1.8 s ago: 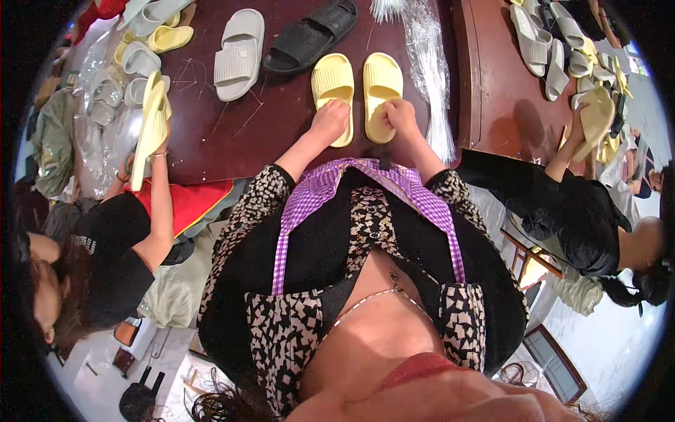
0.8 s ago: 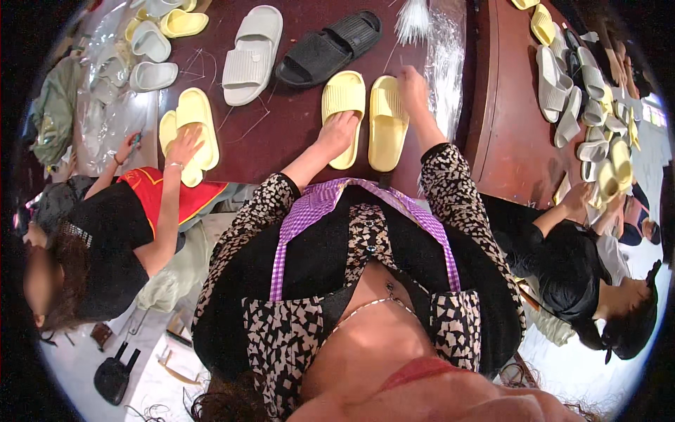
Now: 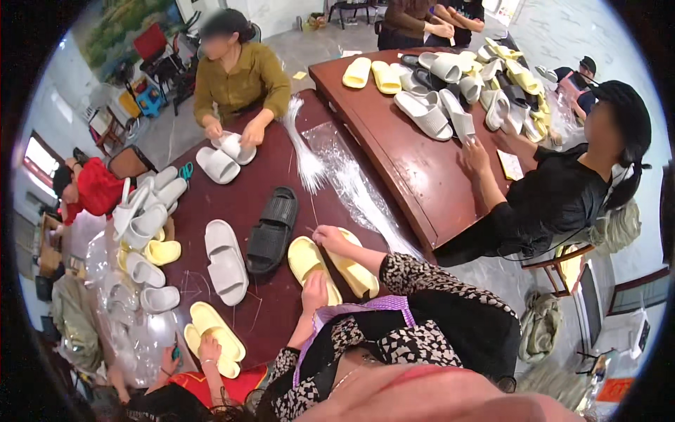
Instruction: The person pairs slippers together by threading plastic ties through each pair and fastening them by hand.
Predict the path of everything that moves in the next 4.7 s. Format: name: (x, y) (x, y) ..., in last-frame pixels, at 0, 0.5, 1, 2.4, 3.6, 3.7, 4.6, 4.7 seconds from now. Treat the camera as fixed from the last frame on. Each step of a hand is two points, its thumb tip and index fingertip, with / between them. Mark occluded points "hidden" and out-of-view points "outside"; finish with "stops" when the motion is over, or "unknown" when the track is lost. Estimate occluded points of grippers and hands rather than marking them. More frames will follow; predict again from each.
yellow slipper: (311, 270) (315, 289) stops
thin plastic tie: (312, 231) (311, 260) (314, 250) (319, 251) (318, 260) (319, 260) (323, 263) (324, 262)
left hand: (320, 280)/(319, 270) (311, 268)/(311, 261) (308, 258)/(315, 254) (315, 257)/(316, 254) (316, 264)/(319, 261) (316, 264)/(319, 262) (322, 269)/(325, 268) (325, 266)/(328, 266)
right hand: (315, 235)/(315, 237) (316, 266)/(314, 265) (324, 252)/(318, 250) (329, 253)/(325, 253) (324, 262)/(324, 260) (324, 262)/(324, 260) (329, 264)/(327, 263) (332, 262)/(328, 261)

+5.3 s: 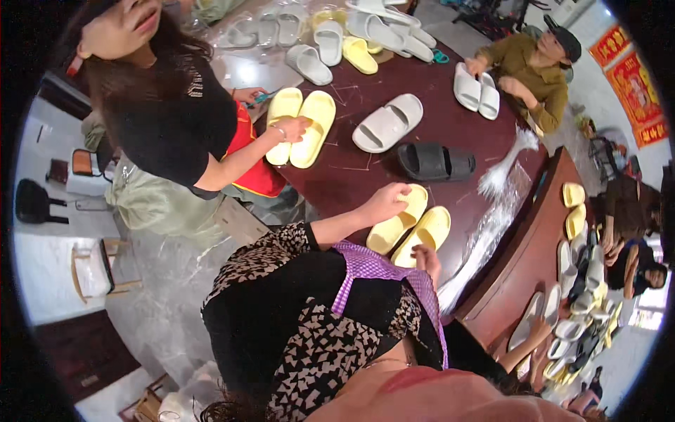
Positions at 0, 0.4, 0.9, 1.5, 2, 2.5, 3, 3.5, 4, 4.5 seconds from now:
yellow slipper: (398, 219) (398, 219) (398, 219) (398, 219) (405, 218) (473, 248) (542, 271) (542, 271) (542, 271) hidden
yellow slipper: (423, 238) (423, 238) (423, 238) (422, 237) (430, 237) (495, 270) (548, 290) (548, 290) (548, 290) hidden
left hand: (404, 204)/(408, 190) (405, 217)/(408, 202) (376, 211)/(376, 205) (374, 211)/(377, 210) (374, 208)/(376, 207) (368, 208)/(371, 206) (369, 208)/(371, 205) (368, 208)/(370, 205) (368, 207)/(371, 204) (374, 209)/(377, 207)
right hand: (419, 252)/(417, 247) (397, 256)/(397, 252) (399, 257)/(400, 255) (410, 239)/(415, 225) (409, 227)/(414, 225) (485, 256)/(482, 259) (490, 272)/(488, 274) (451, 276)/(452, 281) (450, 274)/(445, 277) (458, 270)/(457, 274)

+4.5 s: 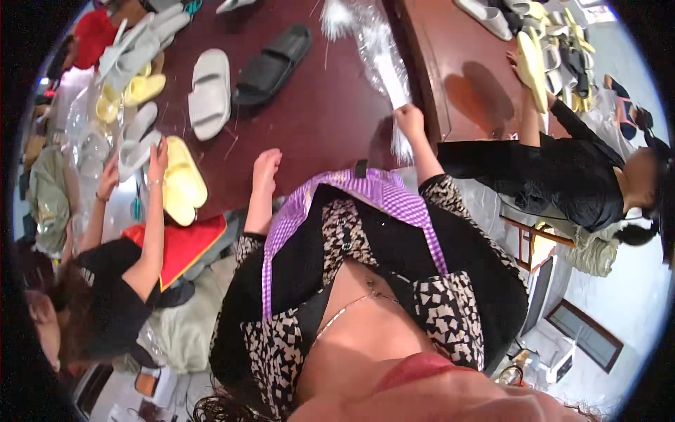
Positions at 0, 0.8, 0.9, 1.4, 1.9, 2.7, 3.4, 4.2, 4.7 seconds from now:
left hand: (280, 153)/(281, 148) (285, 153)/(286, 150) (285, 152)/(286, 149) (286, 152)/(287, 149) (313, 143)/(315, 141) (345, 136)/(346, 142) (317, 149)/(317, 150) (289, 153)/(289, 153) (260, 159)/(261, 160)
right hand: (397, 111)/(401, 113) (408, 114)/(410, 113) (408, 113)/(410, 111) (409, 119)/(407, 115) (384, 118)/(381, 115) (357, 121)/(357, 115) (386, 87)/(383, 85) (346, 121)/(337, 114) (385, 90)/(382, 85)

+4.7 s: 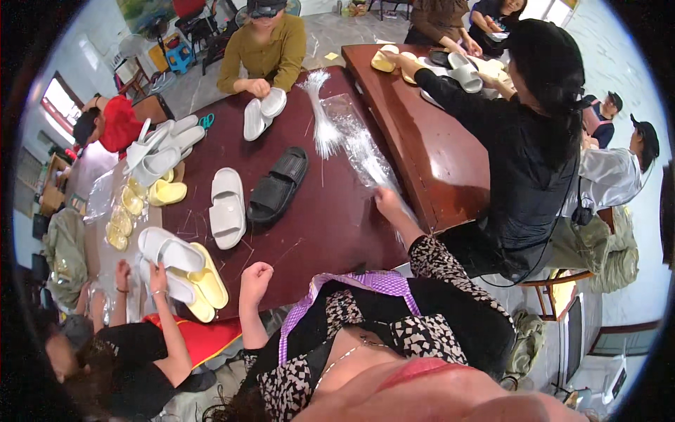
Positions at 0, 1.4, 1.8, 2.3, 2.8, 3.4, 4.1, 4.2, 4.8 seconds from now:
black slipper: (272, 194) (270, 195) (290, 222) (314, 234) (283, 245) (304, 243) stops
black slipper: (289, 167) (289, 167) (315, 191) (349, 211) (374, 209) (333, 227) stops
thin plastic tie: hidden (347, 239) hidden hidden hidden (341, 212) (335, 232) (340, 243) (358, 252)
left hand: (270, 270)/(271, 271) (261, 216)/(263, 217) (275, 246)/(277, 241) (289, 253)/(291, 250) (245, 238)/(248, 234) (301, 218)/(301, 214) (330, 252)/(329, 251) (330, 261)/(329, 260) (330, 271)/(329, 270)
right hand: (374, 196)/(370, 191) (352, 238)/(347, 240) (371, 207)/(366, 210) (370, 202)/(370, 208) (399, 181)/(398, 185) (349, 198)/(343, 199) (354, 212)/(347, 214) (357, 225)/(350, 228) (367, 258)/(362, 263)

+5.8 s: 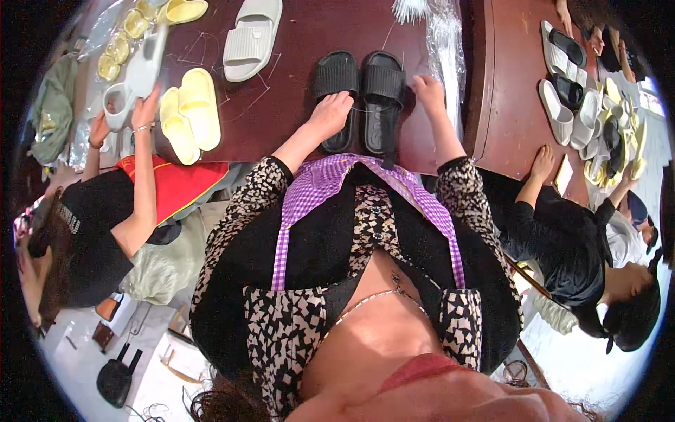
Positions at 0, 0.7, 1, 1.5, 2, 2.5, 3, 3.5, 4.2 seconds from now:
black slipper: (334, 97) (333, 98) (331, 98) (332, 113) stops
thin plastic tie: (364, 110) (347, 62) (345, 63) (352, 67) (364, 67) (364, 78) (363, 80) stops
left hand: (346, 108)/(348, 103) (342, 112)/(346, 107) (342, 112)/(345, 107) (346, 80)/(347, 74) (355, 74)/(359, 74) (357, 80)/(360, 80) (357, 82)/(356, 83) (358, 84)/(354, 84) (360, 87)/(360, 87)
right hand: (414, 76)/(412, 81) (351, 56)/(351, 53) (348, 62)/(347, 61) (359, 63)/(359, 63) (371, 69)/(369, 66) (370, 87)/(372, 84) (367, 92)/(370, 90) stops

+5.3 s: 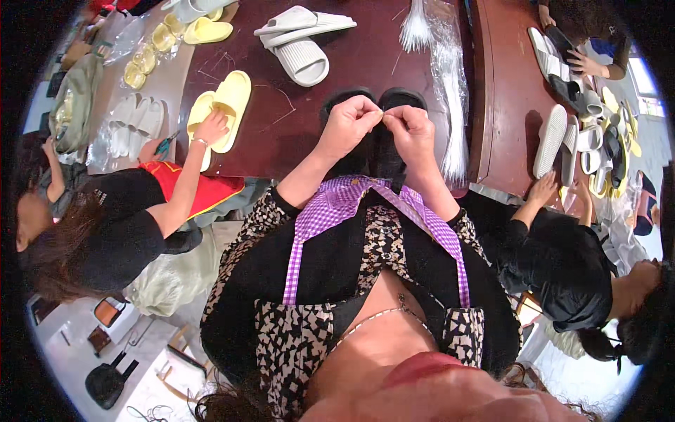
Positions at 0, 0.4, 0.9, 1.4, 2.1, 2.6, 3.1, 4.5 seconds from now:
black slipper: (348, 137) (348, 137) (348, 137) (348, 137) (340, 127) (350, 122) (413, 110) (513, 70)
black slipper: (397, 139) (397, 139) (397, 139) (397, 139) (382, 129) (389, 128) (448, 127) (532, 96)
thin plastic tie: (383, 113) (379, 113) (375, 116) (374, 116) (358, 91) hidden hidden hidden
left hand: (379, 114)/(378, 116) (376, 113)/(377, 116) (372, 116)/(372, 118) (372, 119)/(370, 123) (322, 128)/(315, 117) (329, 134)/(329, 125) (335, 133)/(337, 128) (335, 135)/(335, 130)
right hand: (388, 118)/(390, 117) (386, 117)/(387, 117) (385, 120)/(385, 119) (380, 124)/(381, 123) (366, 149)/(363, 135) (366, 129)/(369, 123) (439, 117)/(435, 123) (411, 62)/(416, 57)

